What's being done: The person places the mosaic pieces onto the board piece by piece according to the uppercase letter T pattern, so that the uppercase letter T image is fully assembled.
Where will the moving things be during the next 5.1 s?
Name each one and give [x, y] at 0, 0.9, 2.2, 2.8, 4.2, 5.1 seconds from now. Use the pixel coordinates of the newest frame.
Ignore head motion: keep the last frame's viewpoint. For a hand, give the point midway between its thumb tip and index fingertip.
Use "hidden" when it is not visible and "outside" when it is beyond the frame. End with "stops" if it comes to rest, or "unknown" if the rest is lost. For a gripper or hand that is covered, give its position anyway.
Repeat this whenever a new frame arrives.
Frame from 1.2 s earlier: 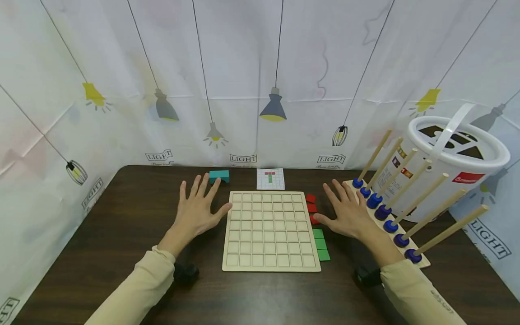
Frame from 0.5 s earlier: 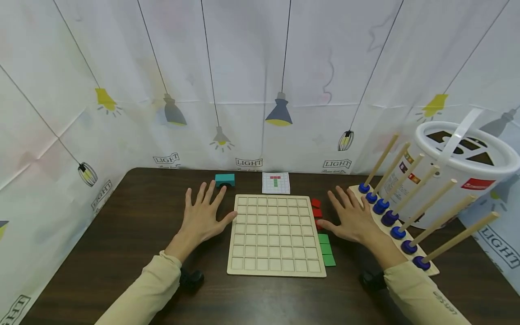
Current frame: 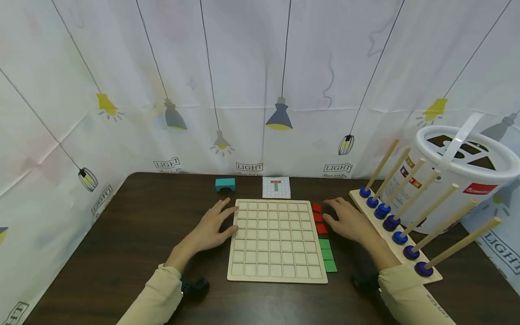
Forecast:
red square tile: [317, 208] [318, 209] [304, 205] [281, 207] [263, 215] [262, 215]
right hand: [330, 207] [329, 207] [313, 201] [290, 204] [272, 209] [318, 208]

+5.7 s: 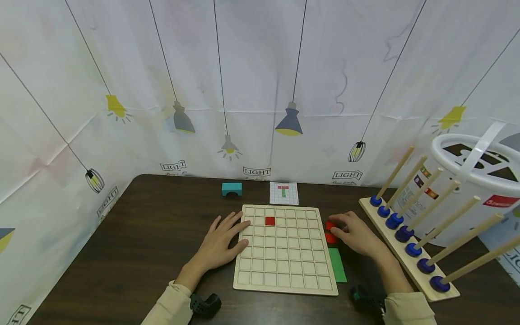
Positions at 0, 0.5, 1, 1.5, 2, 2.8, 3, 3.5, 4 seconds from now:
red square tile: [330, 227] [328, 227] [328, 227] [327, 224] [313, 218] [291, 217] [287, 221] [280, 221] [281, 221]
right hand: [336, 223] [336, 225] [335, 224] [335, 219] [322, 215] [300, 214] [296, 215] [290, 215] [289, 217]

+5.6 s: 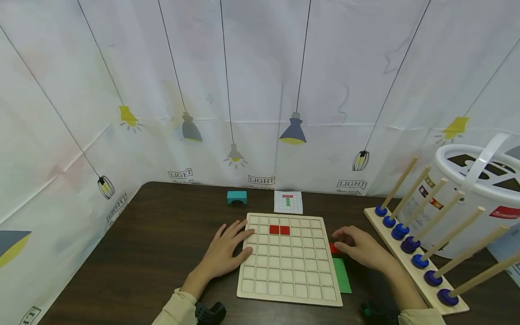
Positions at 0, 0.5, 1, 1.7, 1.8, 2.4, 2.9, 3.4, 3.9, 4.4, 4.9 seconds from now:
red square tile: [335, 248] [335, 248] [336, 246] [335, 239] [334, 238] [326, 232] [315, 231] [307, 228] [299, 229] [297, 230] [295, 231]
right hand: [338, 239] [341, 244] [342, 242] [343, 233] [342, 232] [335, 227] [325, 225] [316, 222] [309, 222] [307, 224] [307, 226]

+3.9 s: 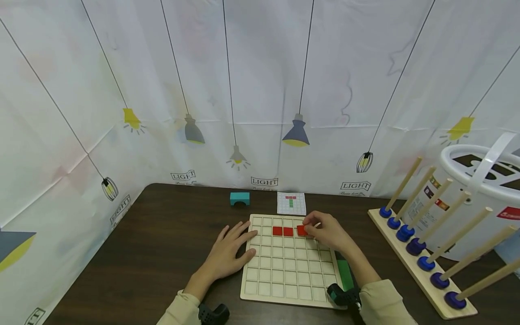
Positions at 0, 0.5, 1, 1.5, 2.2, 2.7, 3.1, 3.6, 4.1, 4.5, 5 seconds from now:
right hand: [313, 224] [310, 226] [310, 227] [309, 228] [320, 230] [334, 241] [343, 251] [346, 258] [348, 261] [349, 260] [351, 253]

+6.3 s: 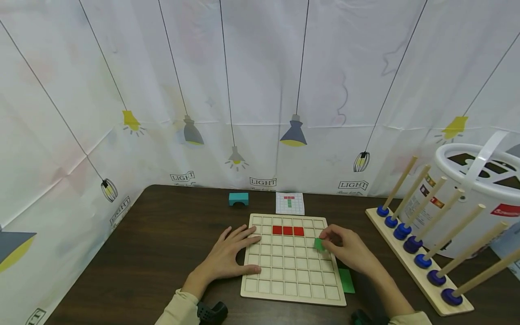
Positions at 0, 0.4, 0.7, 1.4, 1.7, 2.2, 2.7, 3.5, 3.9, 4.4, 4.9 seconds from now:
green square tile: [319, 245] [309, 241] [303, 241] [290, 239] stops
right hand: [328, 238] [317, 234] [312, 234] [300, 233] [299, 233] [299, 234] [301, 234] [321, 241] [334, 248] [346, 264] [349, 269]

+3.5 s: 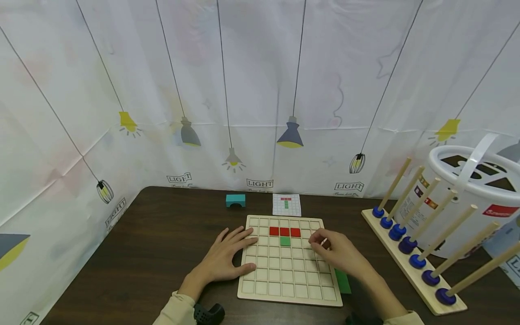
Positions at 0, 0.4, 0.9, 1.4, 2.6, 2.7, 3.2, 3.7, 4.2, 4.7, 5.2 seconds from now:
green square tile: [341, 275] [341, 275] [341, 274] [342, 274] [329, 257] [326, 256] [309, 251] [297, 249] [287, 248] stops
right hand: [317, 241] [330, 249] [343, 265] [345, 270] [335, 251] [332, 249] [318, 245] [306, 242] [298, 241] stops

